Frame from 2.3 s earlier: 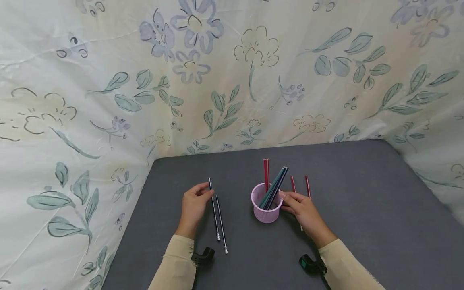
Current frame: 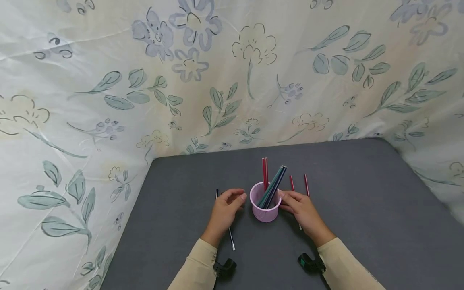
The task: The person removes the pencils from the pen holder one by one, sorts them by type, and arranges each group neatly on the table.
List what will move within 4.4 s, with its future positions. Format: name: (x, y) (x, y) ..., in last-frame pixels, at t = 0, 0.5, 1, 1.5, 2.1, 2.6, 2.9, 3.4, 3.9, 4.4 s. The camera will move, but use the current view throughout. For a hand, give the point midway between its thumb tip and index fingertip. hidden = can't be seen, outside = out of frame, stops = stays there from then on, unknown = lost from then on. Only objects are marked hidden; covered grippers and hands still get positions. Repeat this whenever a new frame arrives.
teal pencil: (270, 188) (270, 188) (270, 188) (275, 179) (279, 180) (277, 179) (273, 178) (260, 181) (246, 176) (228, 177)
left hand: (246, 194) (249, 188) (264, 182) (275, 180) (277, 183) (275, 183) (272, 180) (262, 174) (243, 165) (225, 166)

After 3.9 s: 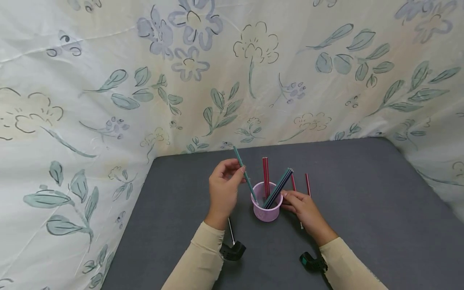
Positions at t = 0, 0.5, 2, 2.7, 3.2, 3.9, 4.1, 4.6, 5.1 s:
teal pencil: (246, 176) (229, 177) (210, 209) (211, 213) stops
left hand: (244, 165) (226, 166) (212, 196) (213, 200) (214, 198) (252, 193) (256, 195) stops
right hand: (282, 193) (282, 194) (282, 194) (283, 194) (282, 195) (282, 194) (282, 194) (283, 192) (286, 178)

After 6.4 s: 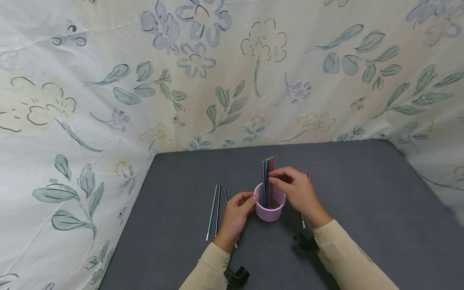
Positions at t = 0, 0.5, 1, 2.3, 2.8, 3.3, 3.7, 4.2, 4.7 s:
red pencil: (273, 171) (273, 182) (273, 182) (282, 176) (283, 177) (292, 170) (298, 169) (307, 175) (315, 186)
right hand: (273, 178) (278, 171) (276, 172) (285, 163) (288, 161) (296, 155) (305, 155) (311, 158) (315, 168)

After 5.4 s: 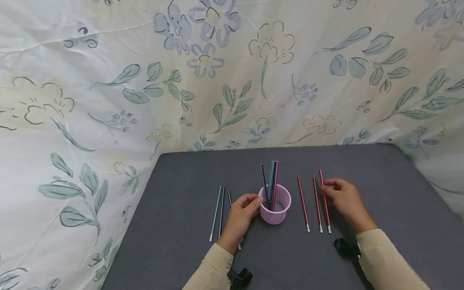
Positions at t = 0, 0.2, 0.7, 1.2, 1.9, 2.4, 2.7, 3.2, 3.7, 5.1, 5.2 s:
red pencil: (276, 184) (276, 184) (276, 184) (276, 184) (276, 184) (276, 184) (275, 185) (278, 186) (280, 185) (305, 168) (307, 167)
red pencil: (318, 205) (314, 202) (304, 213) stops
right hand: (324, 185) (325, 186) (325, 183) (310, 180) (288, 175) (278, 177) (276, 179) (278, 182) (282, 179) (312, 158) (314, 157)

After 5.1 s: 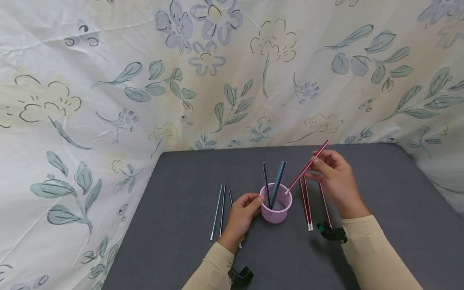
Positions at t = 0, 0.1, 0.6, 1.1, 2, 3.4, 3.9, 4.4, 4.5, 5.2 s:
red pencil: (307, 167) (309, 166) (315, 170) (314, 181) (314, 196) (321, 191) stops
right hand: (314, 157) (316, 156) (322, 156) (319, 168) (316, 182) (301, 181) (290, 191) (289, 194) stops

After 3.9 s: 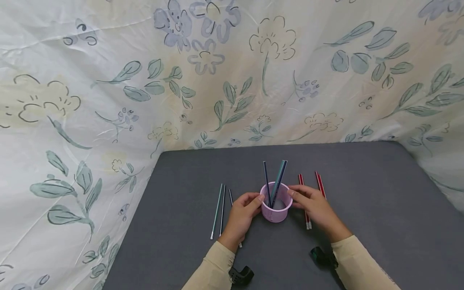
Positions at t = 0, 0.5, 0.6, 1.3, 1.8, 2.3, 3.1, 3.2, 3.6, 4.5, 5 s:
dark blue pencil: (267, 184) (267, 184) (267, 184) (267, 184) (267, 184) (266, 184) (266, 181) (265, 180) (259, 177) (242, 178) (233, 186)
left hand: (265, 198) (265, 197) (265, 197) (261, 185) (267, 179) (270, 175) (268, 168) (267, 166) (260, 161) (239, 161) (233, 167)

